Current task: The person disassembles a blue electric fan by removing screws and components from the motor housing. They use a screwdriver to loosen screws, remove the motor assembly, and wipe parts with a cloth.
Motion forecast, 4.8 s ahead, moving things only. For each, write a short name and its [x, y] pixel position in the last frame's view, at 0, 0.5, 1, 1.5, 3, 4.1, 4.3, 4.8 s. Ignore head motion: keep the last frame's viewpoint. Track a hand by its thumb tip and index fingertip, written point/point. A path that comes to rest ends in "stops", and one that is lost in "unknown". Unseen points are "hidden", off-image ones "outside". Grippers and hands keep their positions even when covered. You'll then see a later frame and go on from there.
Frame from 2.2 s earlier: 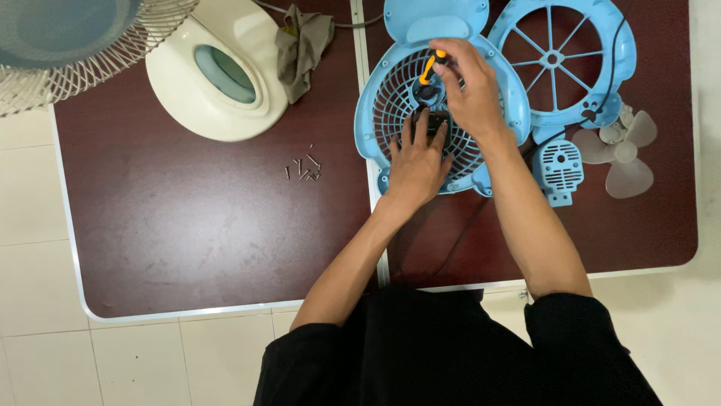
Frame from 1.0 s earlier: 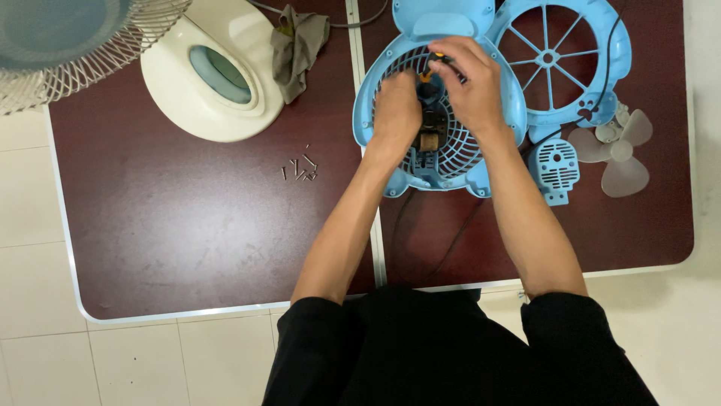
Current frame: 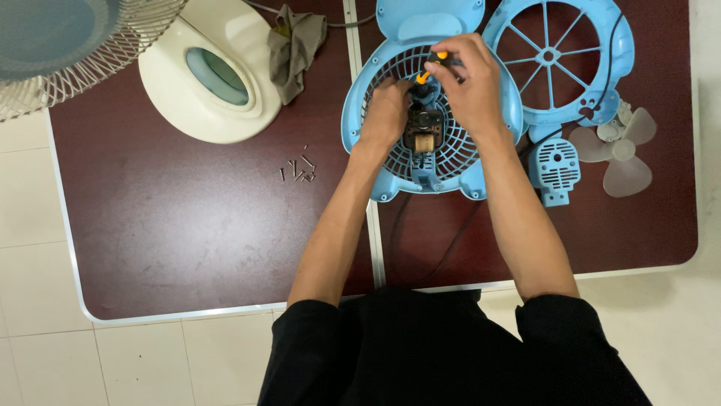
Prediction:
orange and black screwdriver: [431, 68] [437, 64] [453, 55] [456, 54] [464, 94] [464, 97] [467, 92] [475, 70]
left hand: [404, 97]/[414, 82] [411, 92]/[412, 91] [407, 88]/[411, 86] [413, 83]/[410, 81] [307, 159]/[306, 153] [310, 143]/[315, 147] [323, 131]/[328, 120] [415, 81]/[415, 74]
right hand: [427, 65]/[434, 48] [436, 60]/[442, 44] [455, 48]/[464, 32] [459, 45]/[469, 31] [471, 83]/[485, 70] [471, 88]/[487, 68] [474, 82]/[488, 67] [483, 58]/[496, 44]

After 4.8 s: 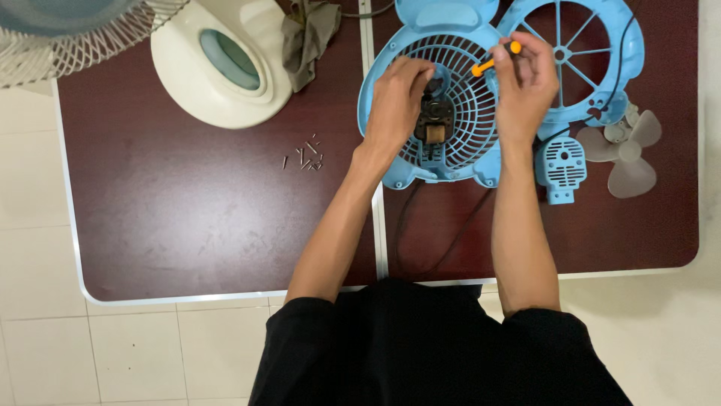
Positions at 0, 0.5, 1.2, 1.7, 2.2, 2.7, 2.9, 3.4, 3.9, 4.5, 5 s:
orange and black screwdriver: [489, 63] [497, 65] [495, 67] [494, 67] [495, 71] [476, 101] [469, 105] [469, 112] [485, 99] [482, 116] [479, 116]
small black plastic fan part: [434, 85] [431, 80] [431, 80] [431, 79] [442, 76] [432, 92] [424, 104] [408, 117] [417, 118] [374, 113] [323, 110]
left hand: [429, 71]/[430, 65] [425, 87]/[428, 72] [427, 86]/[426, 76] [434, 80]/[432, 74] [444, 73]/[440, 71] [421, 95]/[432, 80] [422, 115]/[427, 92] [414, 133]/[415, 106] [412, 127]/[418, 105] [371, 123]/[374, 98] [332, 119]/[319, 105]
right hand: [497, 51]/[510, 38] [508, 46]/[519, 34] [507, 48]/[516, 37] [507, 46]/[516, 36] [508, 49]/[517, 39] [484, 78]/[486, 64] [478, 80]/[481, 67] [480, 82]/[472, 73] [479, 83]/[474, 76] [496, 85]/[483, 78] [492, 84]/[479, 80]

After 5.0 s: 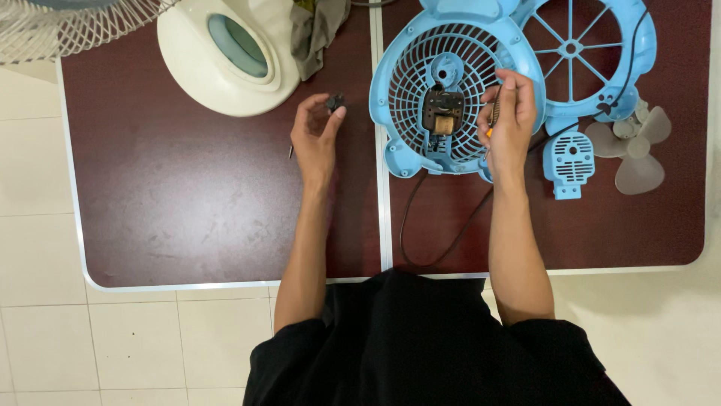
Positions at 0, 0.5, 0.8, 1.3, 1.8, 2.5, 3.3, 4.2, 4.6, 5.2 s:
orange and black screwdriver: [495, 114] [494, 117] [494, 118] [502, 114] [498, 115] [511, 117] [498, 104] [487, 101] [482, 100] [481, 101]
left hand: [342, 111]/[329, 96] [335, 113]/[327, 100] [325, 108]/[323, 99] [384, 120]/[361, 88] [389, 134]/[375, 108] [393, 139]/[374, 104] [445, 139]/[446, 122] [449, 159]/[456, 109] stops
right hand: [510, 82]/[496, 76] [508, 83]/[499, 76] [506, 82]/[499, 76] [509, 84]/[511, 67] [501, 89]/[502, 75] [525, 99]/[531, 84] [500, 106]/[523, 92] [490, 103]/[505, 83] [487, 102]/[497, 81] [482, 102]/[491, 81]

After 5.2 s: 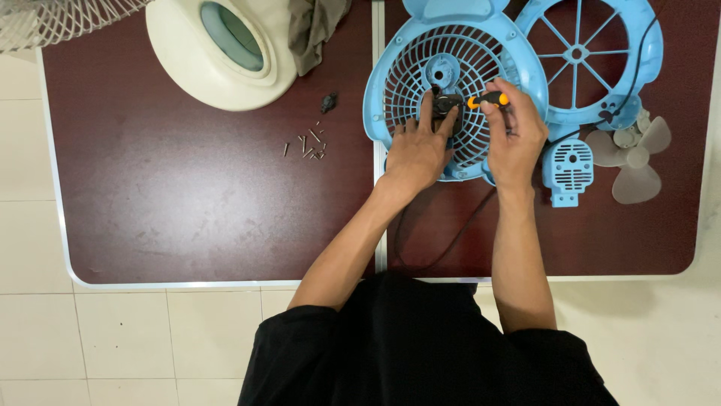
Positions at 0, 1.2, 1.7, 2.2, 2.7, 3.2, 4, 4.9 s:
right hand: [485, 101]/[494, 80] [486, 101]/[491, 87] [489, 97]/[490, 79] [484, 97]/[488, 84] [485, 98]/[487, 85] [482, 92]/[486, 80] [490, 83]/[486, 69] [486, 90]/[490, 75]

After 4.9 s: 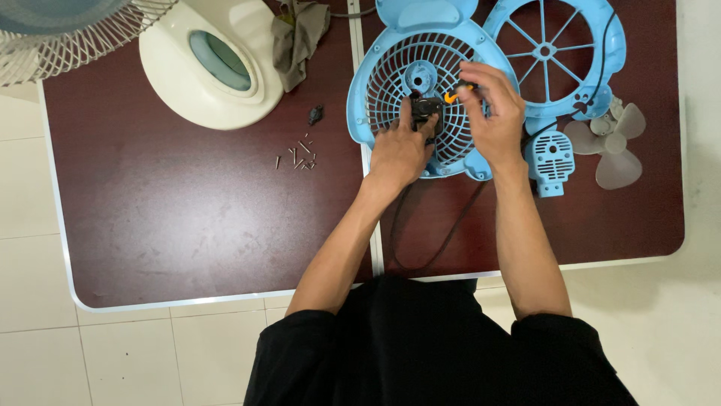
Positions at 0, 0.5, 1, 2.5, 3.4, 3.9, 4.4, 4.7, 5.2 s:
left hand: [431, 149]/[436, 116] [431, 150]/[437, 116] [431, 150]/[437, 117] [431, 150]/[437, 116] [431, 149]/[436, 113] [426, 117]/[425, 75] [426, 122]/[432, 91] [435, 116]/[442, 92] [432, 117]/[440, 95]

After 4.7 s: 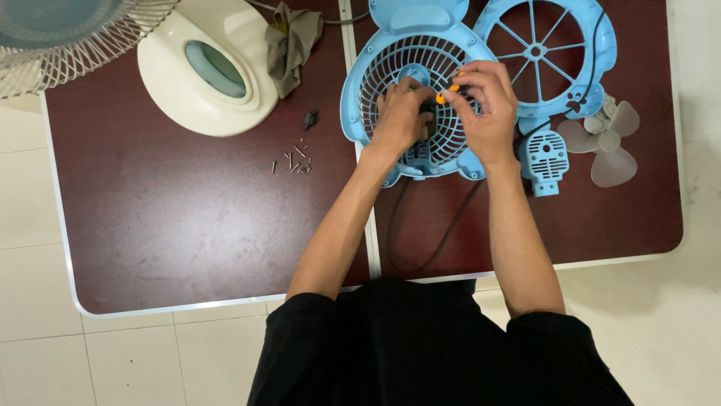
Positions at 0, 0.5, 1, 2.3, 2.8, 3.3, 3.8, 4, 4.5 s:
left hand: [427, 120]/[434, 96] [424, 120]/[432, 99] [424, 120]/[429, 99] [422, 118]/[426, 97] [428, 154]/[420, 134] [450, 164]/[433, 145] [446, 163]/[432, 150] stops

